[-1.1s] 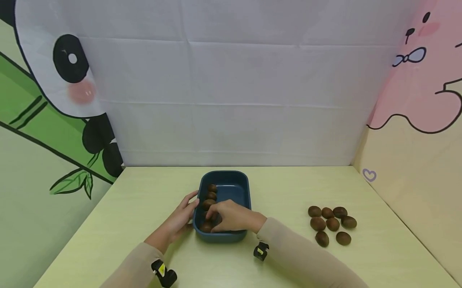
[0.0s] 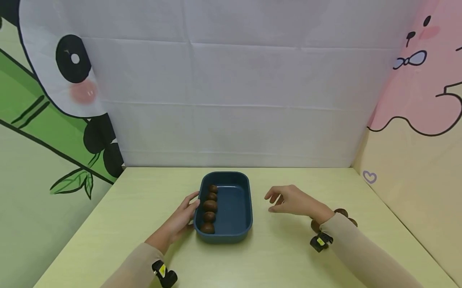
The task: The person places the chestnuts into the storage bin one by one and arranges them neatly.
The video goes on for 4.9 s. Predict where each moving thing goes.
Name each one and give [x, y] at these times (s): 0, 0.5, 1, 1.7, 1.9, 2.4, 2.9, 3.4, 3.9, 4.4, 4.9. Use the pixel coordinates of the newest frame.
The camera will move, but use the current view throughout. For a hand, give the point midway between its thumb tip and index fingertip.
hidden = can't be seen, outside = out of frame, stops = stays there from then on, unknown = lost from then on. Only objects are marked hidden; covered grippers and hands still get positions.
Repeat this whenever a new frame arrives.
brown chestnut: hidden hidden [315, 212] [305, 205] [298, 202] [269, 192] [239, 183] [224, 181] [224, 184] stops
right hand: [261, 205] [298, 207] [305, 211] [295, 204] [288, 201] [259, 192] [229, 183] [215, 179] [215, 183] stops

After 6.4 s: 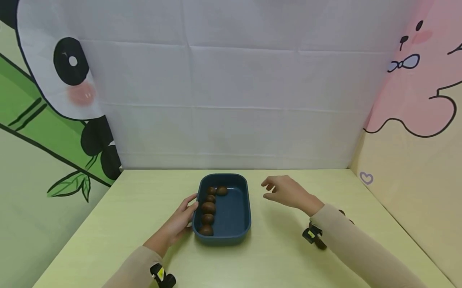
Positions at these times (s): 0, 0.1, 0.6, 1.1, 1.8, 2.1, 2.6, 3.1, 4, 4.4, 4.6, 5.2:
brown chestnut: [316, 226] [316, 226] [316, 226] [316, 226] [308, 221] [294, 214] [263, 201] [239, 196] [222, 195] stops
right hand: [257, 191] [264, 193] [300, 215] [305, 225] [297, 221] [283, 213] [254, 202] [228, 197] [213, 196] [213, 197] [213, 197] [217, 191]

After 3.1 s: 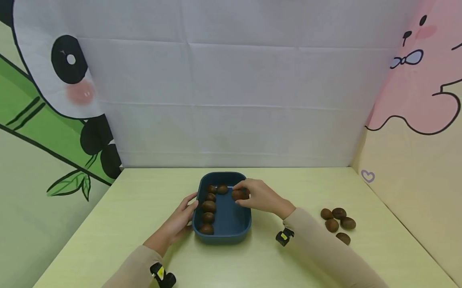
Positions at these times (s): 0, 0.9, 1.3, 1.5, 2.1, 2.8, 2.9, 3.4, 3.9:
brown chestnut: [239, 195] [223, 194] stops
right hand: [229, 196] [213, 195] [213, 195] [213, 196] [217, 190] [245, 198] [251, 200] [288, 221] [311, 239]

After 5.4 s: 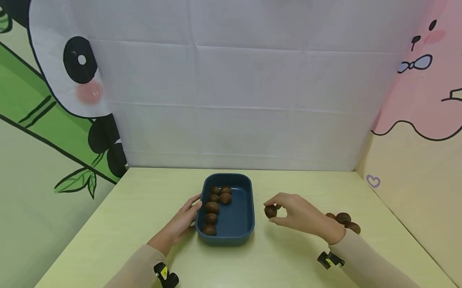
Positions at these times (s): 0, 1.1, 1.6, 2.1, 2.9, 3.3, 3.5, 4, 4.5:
brown chestnut: [271, 211] [229, 210] [225, 210] stops
right hand: [261, 212] [219, 211] [217, 210] [218, 209] [230, 203] [252, 205] [265, 207] [303, 217] [331, 234]

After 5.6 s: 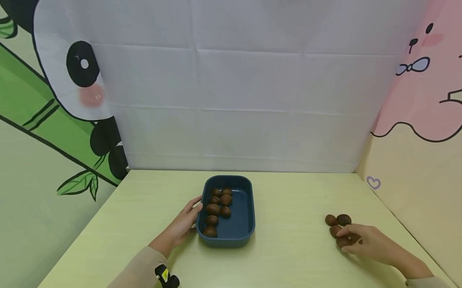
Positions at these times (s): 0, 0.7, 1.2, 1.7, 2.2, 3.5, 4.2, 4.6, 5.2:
brown chestnut: [344, 243] [312, 229] [280, 218] [248, 215] [230, 220] [225, 220] stops
right hand: [332, 242] [301, 229] [270, 219] [239, 215] [220, 221] [217, 218] [231, 211] [255, 212] [306, 221]

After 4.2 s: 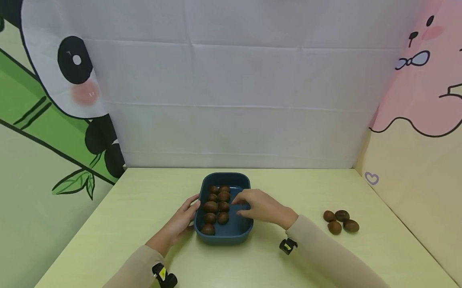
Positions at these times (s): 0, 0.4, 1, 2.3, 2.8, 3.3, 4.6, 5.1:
brown chestnut: [334, 227] [334, 227] [334, 227] [329, 232] [311, 222] [276, 213] [225, 228] [222, 229]
right hand: [229, 209] [253, 209] [305, 218] [320, 234] [300, 223] [268, 214] [218, 229] [217, 227]

